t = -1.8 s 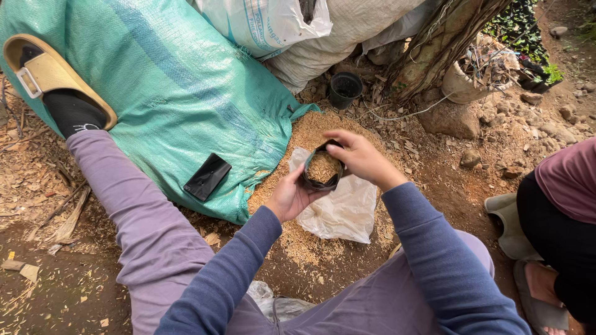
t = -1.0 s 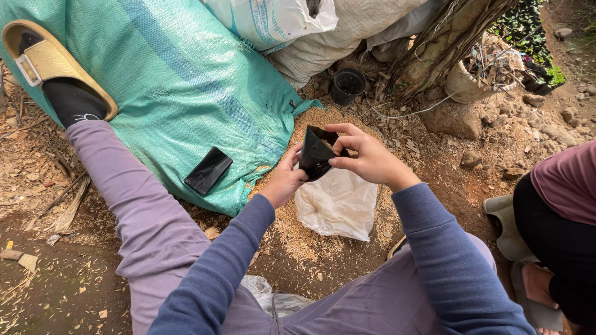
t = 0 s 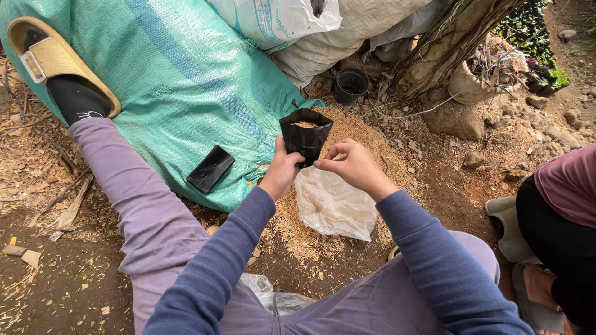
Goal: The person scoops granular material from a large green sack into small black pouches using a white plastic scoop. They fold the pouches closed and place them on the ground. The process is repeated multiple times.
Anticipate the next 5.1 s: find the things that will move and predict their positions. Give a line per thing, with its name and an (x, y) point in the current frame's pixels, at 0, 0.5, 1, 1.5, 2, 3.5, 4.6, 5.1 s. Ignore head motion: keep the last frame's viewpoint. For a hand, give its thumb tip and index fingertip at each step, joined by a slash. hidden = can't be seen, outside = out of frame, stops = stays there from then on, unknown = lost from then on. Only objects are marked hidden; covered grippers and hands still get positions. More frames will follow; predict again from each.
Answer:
open black plastic pouch: (305, 135) (310, 137) (316, 146) (318, 160) (321, 166) (316, 178) (313, 180) (309, 178)
left hand: (304, 155)/(296, 129) (305, 162)/(300, 124) (303, 174)/(299, 129) (283, 148)/(304, 155) (302, 170)/(318, 167) (294, 173)/(310, 173) (295, 162)/(318, 170) (294, 166)/(314, 173)
right hand: (317, 166)/(330, 167) (319, 165)/(323, 162) (337, 136)/(328, 139) (338, 149)/(326, 146) (331, 152)/(333, 142) (322, 169)/(334, 161) (327, 163)/(331, 154) (328, 162)/(332, 163)

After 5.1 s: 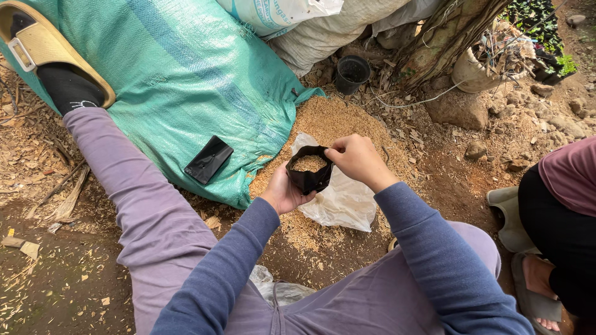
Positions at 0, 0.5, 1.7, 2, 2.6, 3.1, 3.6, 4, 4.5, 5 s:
open black plastic pouch: (309, 169) (310, 162) (320, 155) (318, 161) (314, 138) (307, 132) (319, 142) (321, 163) (311, 178) (326, 179)
left hand: (294, 157)/(314, 164) (289, 143)/(311, 156) (327, 175)/(315, 141) (327, 173)/(320, 146) (308, 157)/(302, 130) (306, 156)/(298, 128) (311, 167)/(301, 126) (278, 148)/(302, 150) (293, 167)/(316, 168) (302, 171)/(314, 176)
right hand: (328, 153)/(332, 154) (317, 174)/(317, 161) (318, 165)/(326, 159) (314, 166)/(316, 159) (327, 159)/(337, 156) (326, 157)/(329, 156) (341, 137)/(330, 144) (342, 139)/(328, 148) (330, 162)/(320, 160) (332, 157)/(327, 157)

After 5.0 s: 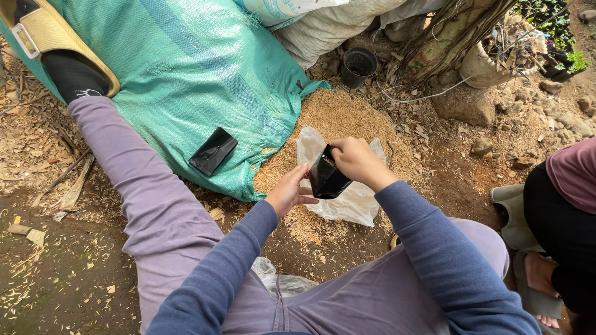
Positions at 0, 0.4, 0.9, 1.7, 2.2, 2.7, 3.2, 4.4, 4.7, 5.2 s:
open black plastic pouch: (329, 173) (317, 178) (316, 177) (281, 184) (270, 189) (268, 193) (276, 185) (308, 177) (299, 177) (291, 178)
thin white plastic bag: (345, 195) (345, 195) (345, 195) (344, 177) (336, 175) (334, 179) (334, 179) (337, 139) (349, 136) (361, 143)
left hand: (305, 164)/(317, 170) (302, 157)/(317, 163) (301, 159)/(319, 163) (259, 162)/(277, 171) (246, 170)/(257, 183) (247, 176)/(259, 188) (256, 167)/(272, 180) (291, 155)/(307, 171) (284, 160)/(305, 169) (274, 155)/(286, 170)
right hand: (335, 151)/(330, 151) (328, 157)/(324, 150) (315, 173)/(322, 147) (309, 207)/(322, 171) (301, 199)/(309, 170) (305, 198)/(310, 177) (309, 188)/(313, 177) (332, 171)/(325, 157) (345, 160)/(341, 147) (357, 159)/(358, 142)

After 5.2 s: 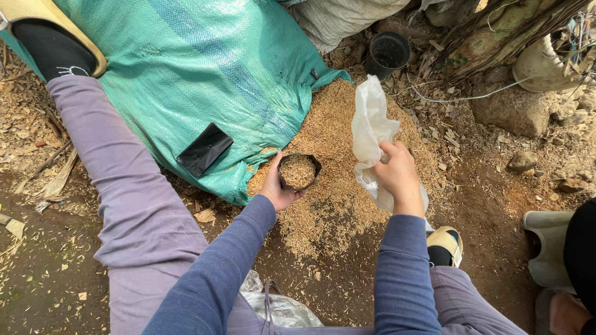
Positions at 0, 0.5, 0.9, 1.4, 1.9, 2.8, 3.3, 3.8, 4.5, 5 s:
open black plastic pouch: (298, 172) (294, 173) (292, 177) (287, 184) (302, 181) (329, 173) (299, 159) (317, 150) (344, 152) (363, 159)
thin white plastic bag: (376, 149) (382, 185) (380, 187) (372, 188) (352, 158) (357, 147) (362, 168) (358, 208) stops
left hand: (281, 147)/(294, 163) (275, 149)/(290, 169) (276, 165)/(293, 172) (265, 166)/(280, 178) (278, 161)/(294, 173) (308, 151)/(330, 160) (282, 146)/(306, 148) (298, 136)/(310, 136) (312, 144)/(327, 142) (337, 174)/(355, 143)
right hand: (371, 160)/(375, 142) (355, 186)/(364, 162) (342, 193)/(368, 174) (345, 190)/(358, 178) (344, 179)/(341, 162) (362, 178)/(350, 157) (372, 185)/(375, 164) (374, 135)/(377, 133) (365, 144)/(361, 146) (379, 130)/(376, 130)

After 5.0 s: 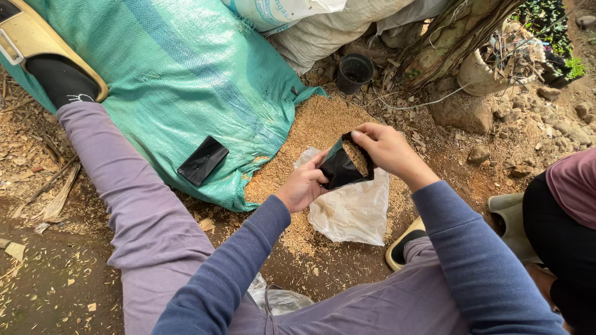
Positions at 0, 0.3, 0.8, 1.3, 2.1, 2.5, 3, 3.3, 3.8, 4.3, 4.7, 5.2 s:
open black plastic pouch: (346, 163) (335, 131) (341, 121) (341, 121) (333, 124) (348, 138) (335, 163) (334, 165) (335, 180) (328, 174) stops
left hand: (324, 179)/(337, 149) (318, 152)/(317, 123) (331, 145)/(319, 117) (329, 144)/(319, 115) (316, 154)/(316, 104) (327, 164)/(330, 116) (315, 147)/(335, 156) (312, 153)/(332, 156) (315, 163)/(331, 170) (308, 155)/(331, 163) (305, 155)/(320, 157) (301, 166)/(327, 165)
right hand: (357, 134)/(354, 135) (374, 136)/(372, 132) (340, 150)/(350, 150) (342, 150)/(351, 147) (363, 127)/(352, 123) (370, 130)/(359, 138) (353, 145)/(345, 151) (357, 154)/(350, 156) (347, 161)/(343, 156) (346, 160)/(353, 159) (345, 158)/(345, 165) (331, 160)/(336, 159)

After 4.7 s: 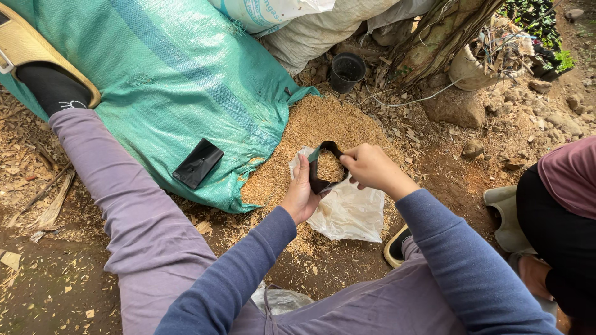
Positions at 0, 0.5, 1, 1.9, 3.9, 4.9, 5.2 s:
open black plastic pouch: (327, 167) (323, 170) (324, 163) outside hidden hidden hidden
stack of flat black pouches: (197, 164) (197, 164) (197, 164) (197, 164) (197, 164) (255, 146) (269, 152)
left hand: (301, 155)/(316, 157) (298, 167)/(323, 165) (299, 170)/(319, 164) (246, 190)/(258, 171) (252, 176)/(264, 156) (260, 144)/(254, 137) (275, 150)/(281, 147)
right hand: (341, 157)/(341, 164) (327, 159)/(332, 159) (343, 155)/(339, 158) outside unknown

